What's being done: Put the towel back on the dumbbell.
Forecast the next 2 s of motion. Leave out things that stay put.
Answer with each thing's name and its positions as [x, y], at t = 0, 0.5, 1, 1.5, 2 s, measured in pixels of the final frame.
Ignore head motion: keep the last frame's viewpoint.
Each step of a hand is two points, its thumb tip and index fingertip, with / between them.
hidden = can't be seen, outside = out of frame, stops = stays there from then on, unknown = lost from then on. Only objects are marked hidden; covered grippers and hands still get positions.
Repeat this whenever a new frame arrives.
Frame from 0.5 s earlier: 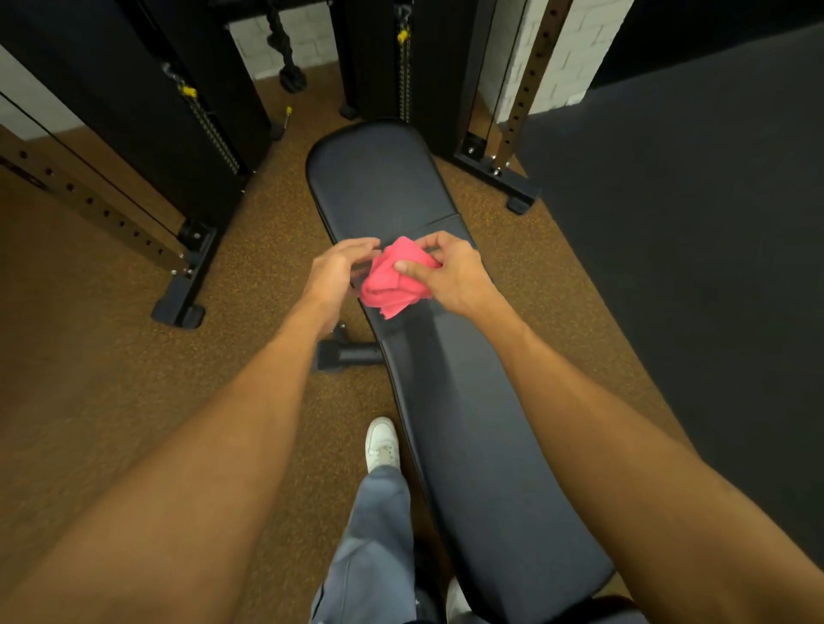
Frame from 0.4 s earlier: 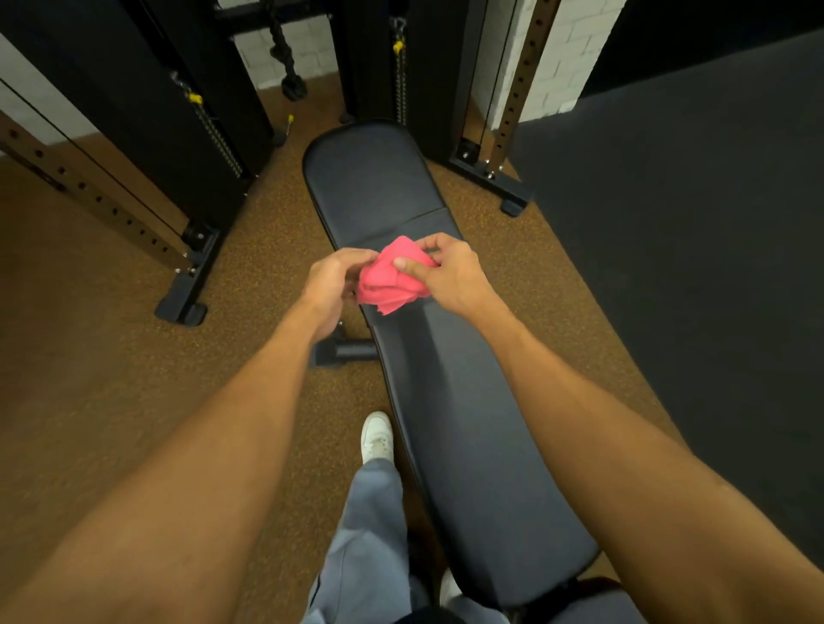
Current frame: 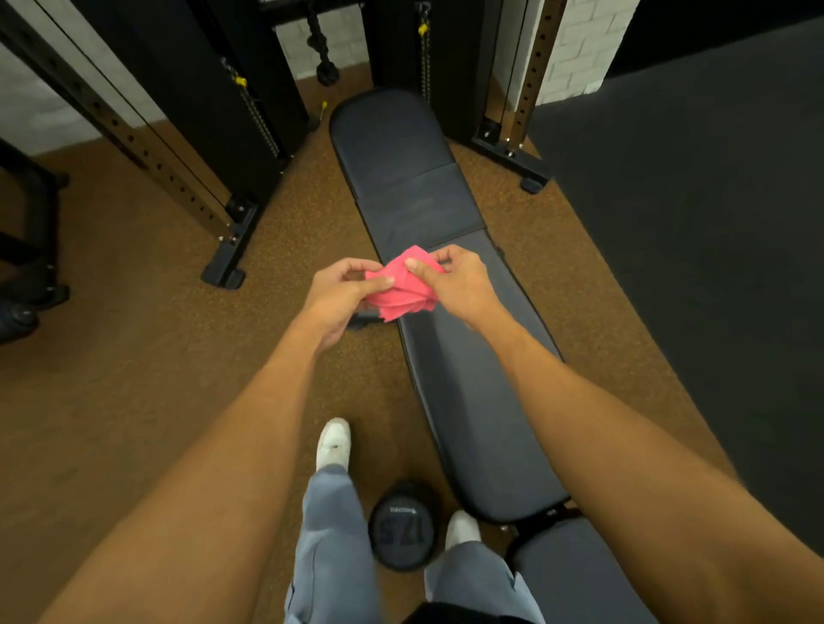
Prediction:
pink folded towel: [404, 284] [364, 394] [373, 513] [397, 540] [396, 539]
left hand: [391, 285]/[381, 274] [343, 387]/[342, 377] [360, 506]/[355, 497] [385, 534]/[382, 520] [377, 528]/[380, 518]
right hand: [408, 263]/[426, 266] [372, 380]/[381, 379] [389, 508]/[394, 499] [415, 541]/[417, 531] [415, 545]/[418, 527]

